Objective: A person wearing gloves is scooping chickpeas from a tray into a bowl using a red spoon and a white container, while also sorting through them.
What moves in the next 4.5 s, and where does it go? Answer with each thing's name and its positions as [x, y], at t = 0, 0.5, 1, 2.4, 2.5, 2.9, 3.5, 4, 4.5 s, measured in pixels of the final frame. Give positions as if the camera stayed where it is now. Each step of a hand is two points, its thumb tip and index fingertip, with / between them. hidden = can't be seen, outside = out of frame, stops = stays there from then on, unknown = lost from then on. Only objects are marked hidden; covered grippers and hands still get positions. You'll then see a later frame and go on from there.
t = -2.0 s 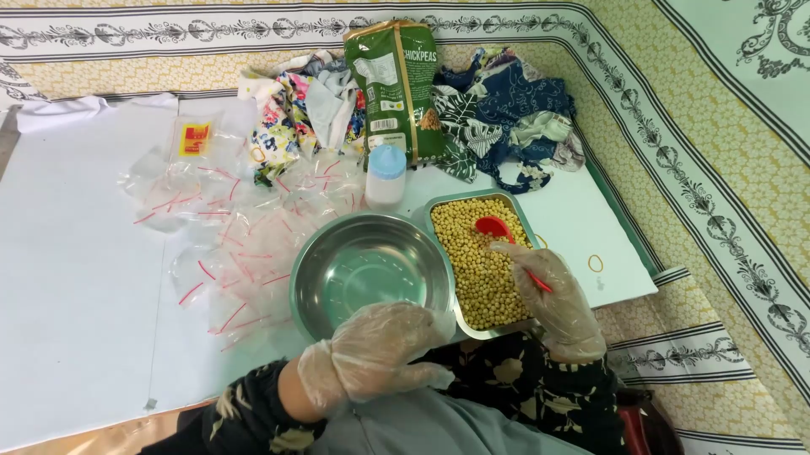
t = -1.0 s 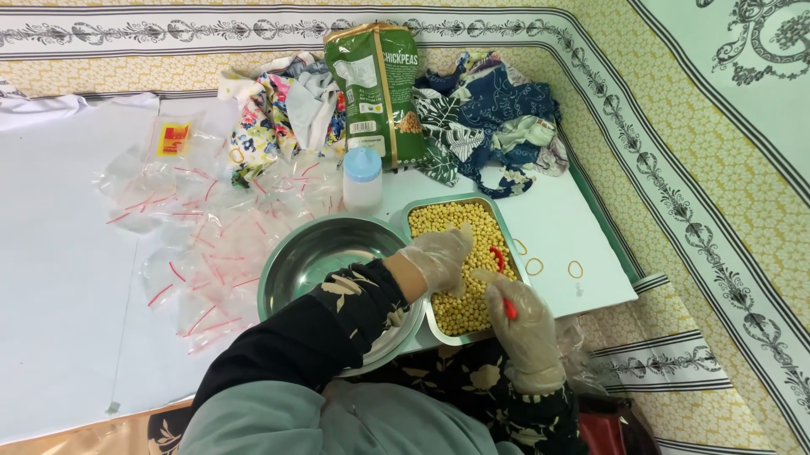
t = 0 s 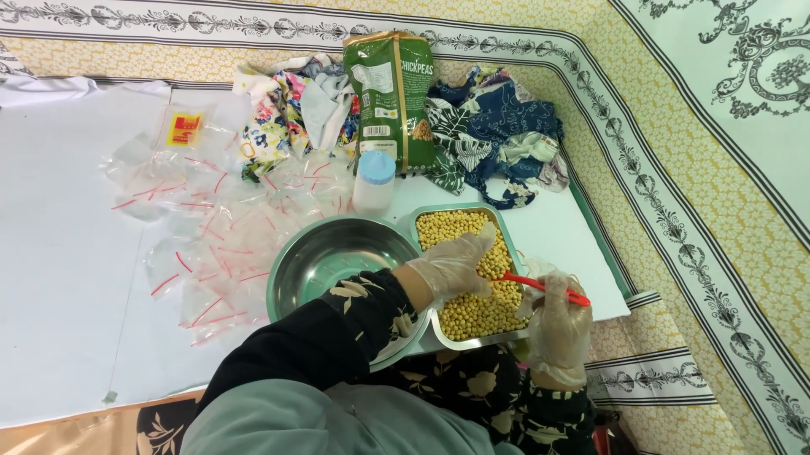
red plastic spoon: [526, 282] [490, 273] [371, 299] [513, 265] [511, 273] [518, 273] [522, 271] [425, 280] [404, 302]
left hand: [493, 294]/[488, 244] [448, 281]/[445, 245] [336, 314]/[352, 262] [478, 282]/[473, 233] [480, 282]/[473, 233] [489, 285]/[482, 234] [487, 272]/[480, 228] [390, 293]/[389, 242] [348, 310]/[355, 242]
right hand: [562, 277]/[542, 283] [518, 269]/[500, 281] [384, 321]/[367, 305] [509, 267]/[501, 269] [520, 272]/[510, 277] [545, 270]/[535, 276] [547, 265]/[536, 273] [445, 275]/[435, 284] [407, 338]/[404, 328]

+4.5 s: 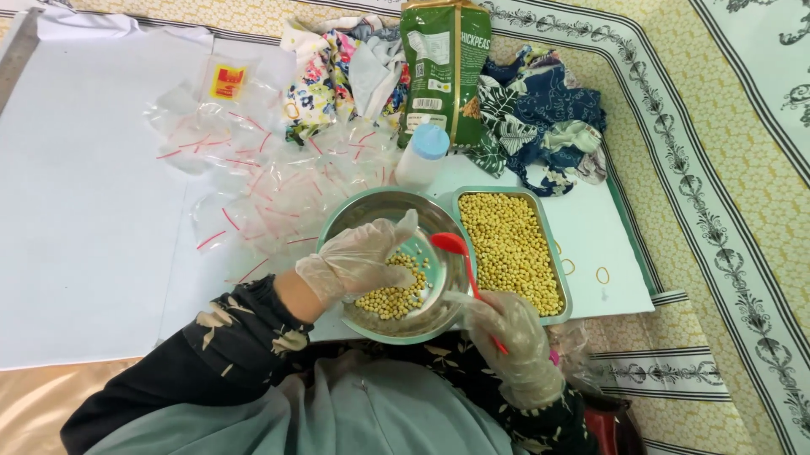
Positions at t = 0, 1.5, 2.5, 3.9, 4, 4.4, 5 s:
red plastic spoon: [470, 276] [569, 280] [573, 278] [564, 245] [563, 238] [561, 241] [558, 263]
left hand: [409, 278]/[415, 212] [538, 283]/[527, 238] [543, 273]/[535, 229] [499, 279]/[491, 244] [509, 279]/[500, 240] [503, 271]/[503, 231] [521, 267]/[523, 223]
right hand: [471, 311]/[470, 301] [591, 279]/[579, 293] [601, 281]/[588, 290] [556, 270]/[557, 254] [558, 258]/[560, 245] [553, 257]/[553, 247] [579, 263]/[571, 270]

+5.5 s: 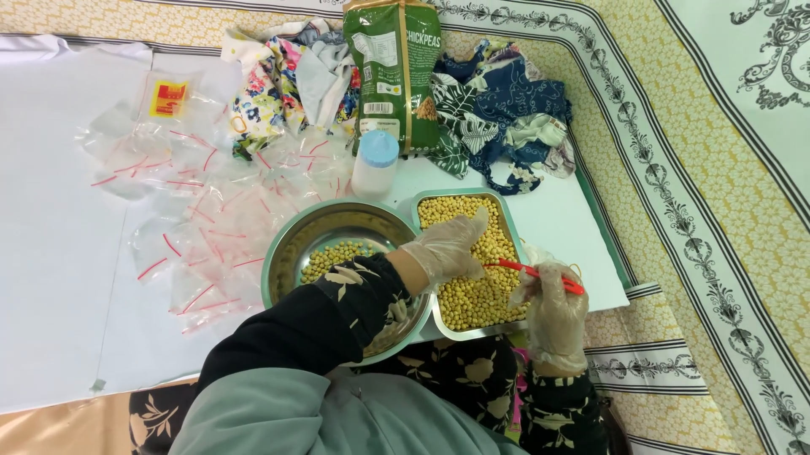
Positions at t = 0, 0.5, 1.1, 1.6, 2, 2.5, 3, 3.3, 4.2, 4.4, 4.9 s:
red plastic spoon: [521, 268] [510, 265] [363, 288] [484, 285] [529, 295] [510, 285] [517, 282] [522, 278] [500, 275] [458, 271] [371, 279]
left hand: [491, 281]/[485, 224] [473, 263]/[460, 219] [321, 296]/[324, 244] [414, 298]/[405, 266] [466, 309]/[462, 254] [468, 288]/[476, 253] [480, 279]/[491, 235] [483, 276]/[479, 231] [470, 266]/[461, 216] [425, 265]/[425, 209] [339, 275]/[336, 229]
right hand: [548, 266]/[538, 271] [535, 261]/[527, 272] [355, 313]/[355, 300] [483, 319]/[480, 297] [521, 314]/[511, 294] [504, 309]/[497, 318] [529, 276]/[517, 293] [545, 282]/[537, 288] [526, 277]/[519, 289] [479, 270]/[474, 281] [375, 313]/[366, 302]

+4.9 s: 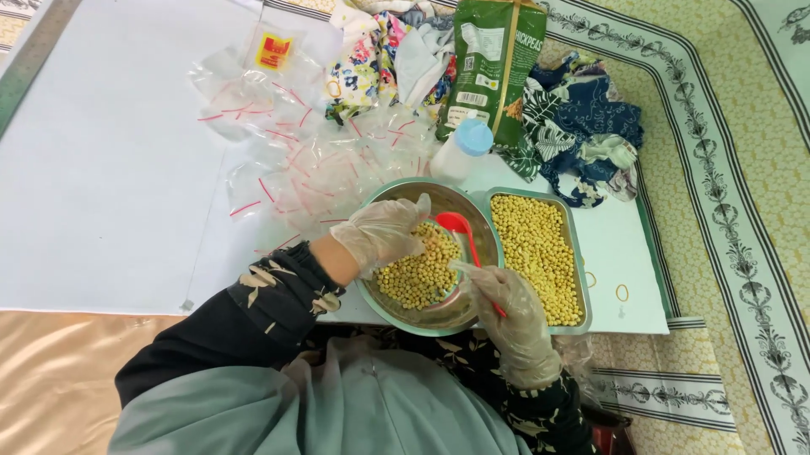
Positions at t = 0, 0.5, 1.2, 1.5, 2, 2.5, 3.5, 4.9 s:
red plastic spoon: [473, 253] [617, 312] [597, 320] [605, 303] [611, 296] [597, 287] [595, 287] [483, 257]
left hand: [424, 246]/[424, 202] [509, 289]/[522, 258] [518, 277]/[536, 252] [536, 270]/[546, 248] [519, 291]/[547, 235] [543, 281]/[546, 249] [554, 284]/[559, 235] [438, 266]/[445, 202]
right hand: [470, 286]/[466, 273] [634, 354]/[634, 338] [611, 355]/[596, 335] [609, 339]/[609, 324] [588, 310]/[593, 287] [580, 300]/[575, 292] [626, 300]/[612, 301] [482, 278]/[480, 272]

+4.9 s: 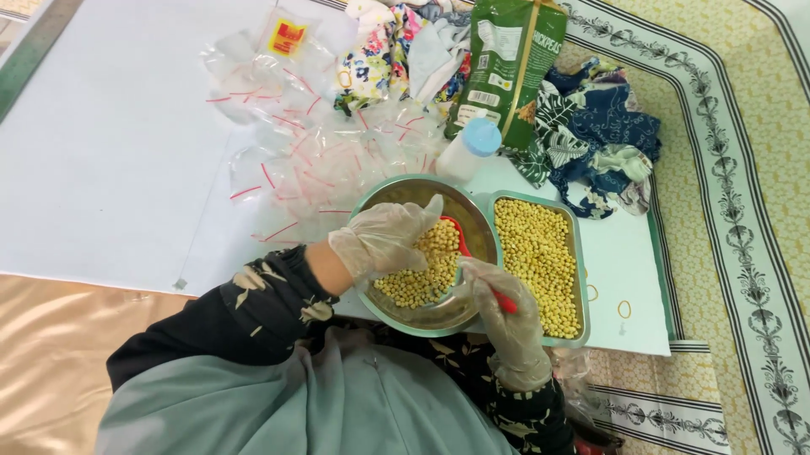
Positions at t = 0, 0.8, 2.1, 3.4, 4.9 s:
red plastic spoon: [470, 259] [449, 283] [577, 251] [609, 275] [592, 287]
left hand: [426, 266]/[440, 200] [409, 262]/[419, 212] [477, 301]/[496, 265] [537, 288]/[548, 241] [552, 275]/[558, 228]
right hand: [467, 281]/[466, 275] [457, 318]/[441, 298] [562, 284]/[557, 268] [592, 296]/[586, 286] [625, 299]/[612, 303]

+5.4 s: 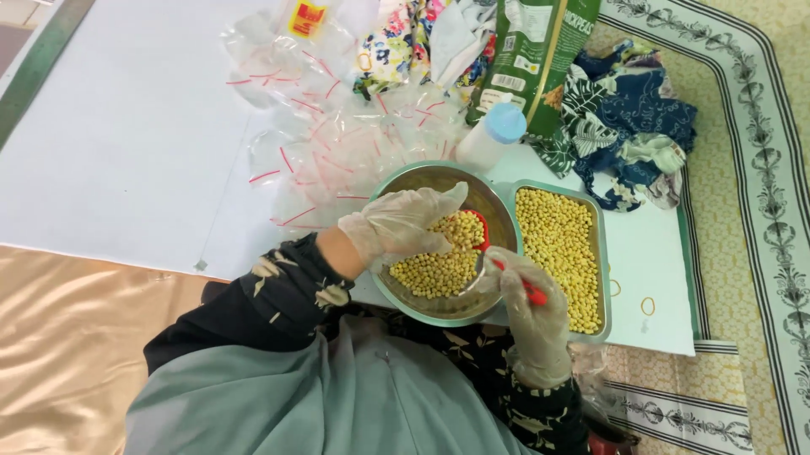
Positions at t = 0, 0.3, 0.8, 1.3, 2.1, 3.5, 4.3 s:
red plastic spoon: [491, 254] [487, 253] [451, 268] [576, 266] [556, 270] [525, 235] hidden
left hand: [446, 245]/[463, 189] [418, 249]/[434, 196] [397, 251]/[417, 217] [409, 261]/[423, 224] [398, 304]/[425, 278] [298, 264]/[295, 235] [473, 193]/[490, 173]
right hand: [501, 267]/[498, 272] [484, 291]/[484, 273] [457, 307]/[446, 292] [558, 301]/[564, 279] [514, 326]/[511, 294] [460, 258]/[434, 245] [476, 132]/[523, 80]

